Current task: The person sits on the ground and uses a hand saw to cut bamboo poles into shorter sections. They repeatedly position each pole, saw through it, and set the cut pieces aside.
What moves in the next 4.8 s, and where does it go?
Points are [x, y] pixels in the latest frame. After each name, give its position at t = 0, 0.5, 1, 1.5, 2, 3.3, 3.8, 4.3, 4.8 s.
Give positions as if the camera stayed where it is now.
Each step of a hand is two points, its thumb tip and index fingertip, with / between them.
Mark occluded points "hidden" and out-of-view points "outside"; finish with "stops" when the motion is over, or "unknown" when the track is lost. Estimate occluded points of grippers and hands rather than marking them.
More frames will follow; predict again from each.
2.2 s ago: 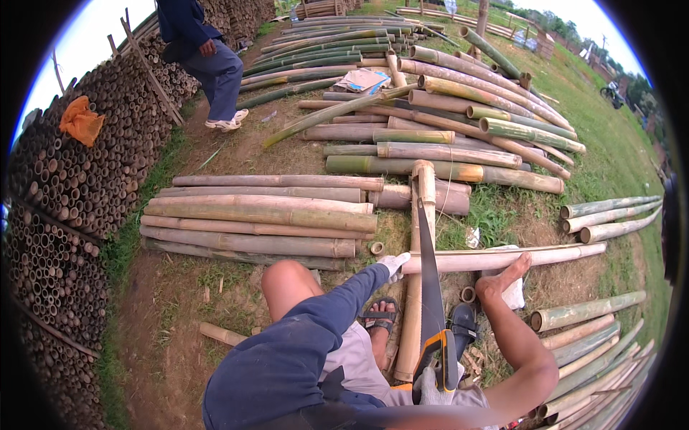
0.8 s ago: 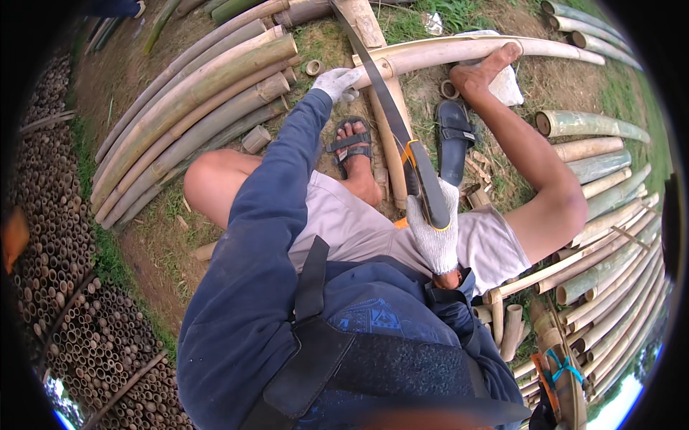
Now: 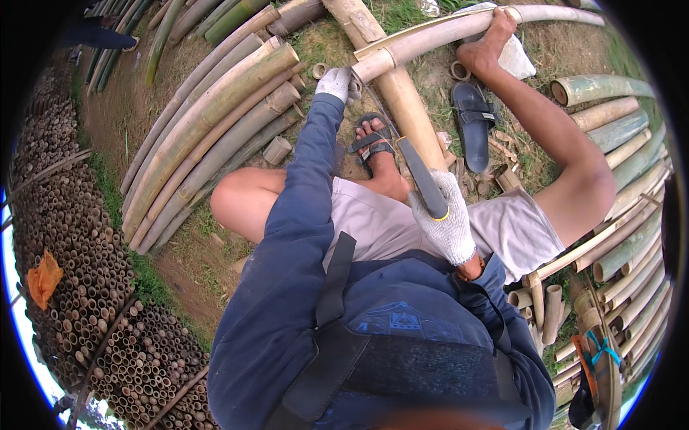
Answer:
hand saw with yellow and black handle: [396, 131] [404, 129] [410, 118] [423, 115] [434, 131] [405, 94] [407, 111] [422, 121] [654, 245]
pale tan bamboo pole: [468, 24] [456, 27] [440, 36] [441, 38] [449, 35] [433, 40] [423, 46] [437, 35] [437, 35]
left hand: [351, 76]/[351, 75] [342, 70]/[341, 74] [340, 69]/[340, 74] [338, 69]/[339, 74] [337, 65]/[338, 73] [342, 66]/[347, 78] [343, 67]/[345, 78] [316, 75]/[319, 73] [349, 71]/[347, 66]
right hand: [411, 200]/[422, 176] [414, 203]/[422, 176] [416, 200]/[426, 174] [415, 191]/[422, 161] [418, 200]/[428, 170] [403, 175]/[410, 140] [411, 188]/[419, 158] [436, 205]/[447, 176] [609, 305]/[609, 307]

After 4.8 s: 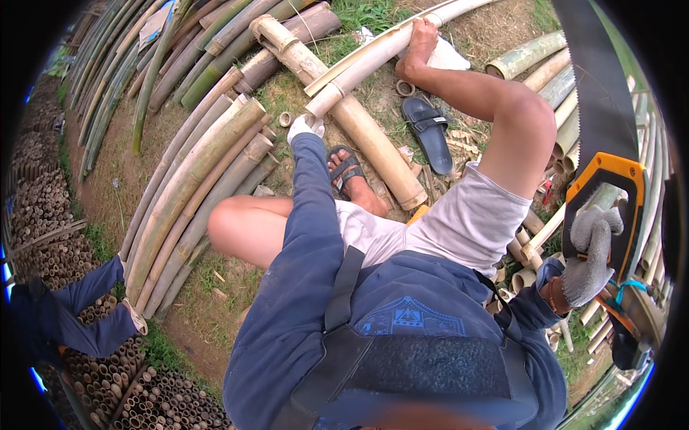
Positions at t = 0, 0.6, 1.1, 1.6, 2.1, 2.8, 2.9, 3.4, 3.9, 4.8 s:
hand saw with yellow and black handle: [606, 134] [546, 143] [476, 135] [494, 127] stops
pale tan bamboo pole: [395, 43] [426, 30] [400, 33] [305, 125] [299, 155] [204, 151] [184, 146] [167, 148] [173, 157] [250, 273]
left hand: [310, 114]/[308, 110] [334, 118]/[316, 100] [282, 148]/[265, 130] [203, 252]/[186, 238] [260, 182]/[276, 171] [156, 199]/[162, 201] [151, 179]/[153, 205] [213, 153]/[192, 161] [211, 157]/[192, 161] unknown
right hand: [596, 219]/[597, 220] [520, 178]/[536, 167] [441, 194]/[449, 180] [444, 23]/[417, 23] [353, 79]/[340, 90] [358, 15]/[346, 20] [297, 27]/[296, 30] [229, 80]/[234, 58] [225, 97]/[227, 84] unknown

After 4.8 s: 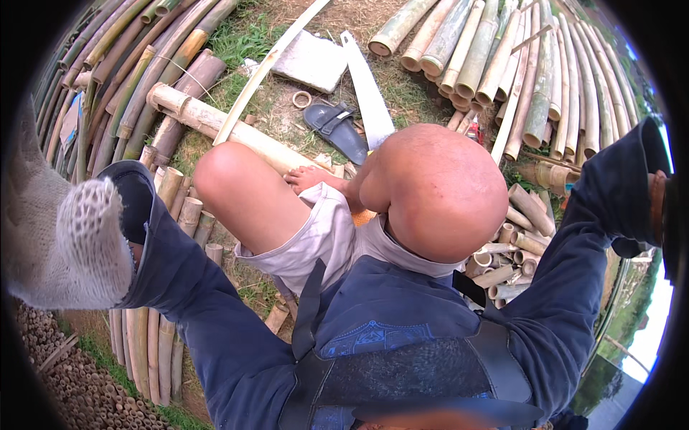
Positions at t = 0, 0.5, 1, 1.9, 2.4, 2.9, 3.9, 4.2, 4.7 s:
thick green bamboo pole: [541, 75] [541, 75] [541, 75] [548, 73] [539, 88] [541, 88] [525, 11] outside [416, 8]

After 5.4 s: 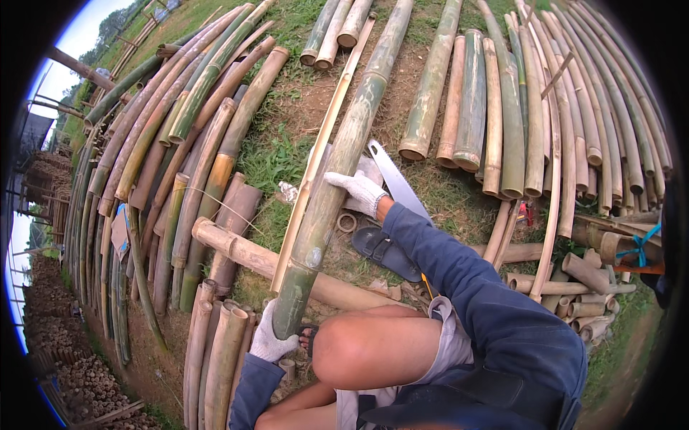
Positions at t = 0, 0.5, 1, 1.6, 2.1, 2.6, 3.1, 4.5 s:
thick green bamboo pole: [350, 145] [345, 168] [342, 163] [339, 172] [350, 143] [352, 136] [350, 144] [338, 191]
long thin split bamboo strip: [322, 142] [322, 142] [312, 161] [314, 155] [330, 113] [348, 92] [336, 109] [279, 183]
left hand: [299, 339]/[276, 298] [292, 319]/[274, 301] [274, 285]/[272, 280] [290, 245]/[294, 240] [290, 214]/[283, 204] [311, 184]/[296, 175] [309, 204]/[299, 198] [254, 257]/[243, 241]
right hand: [324, 176]/[332, 171] [317, 188]/[350, 184] [313, 184]/[352, 177] [317, 180]/[356, 171] [316, 181]/[358, 172] [316, 180]/[357, 172] [315, 181]/[357, 173] [327, 181]/[337, 176]

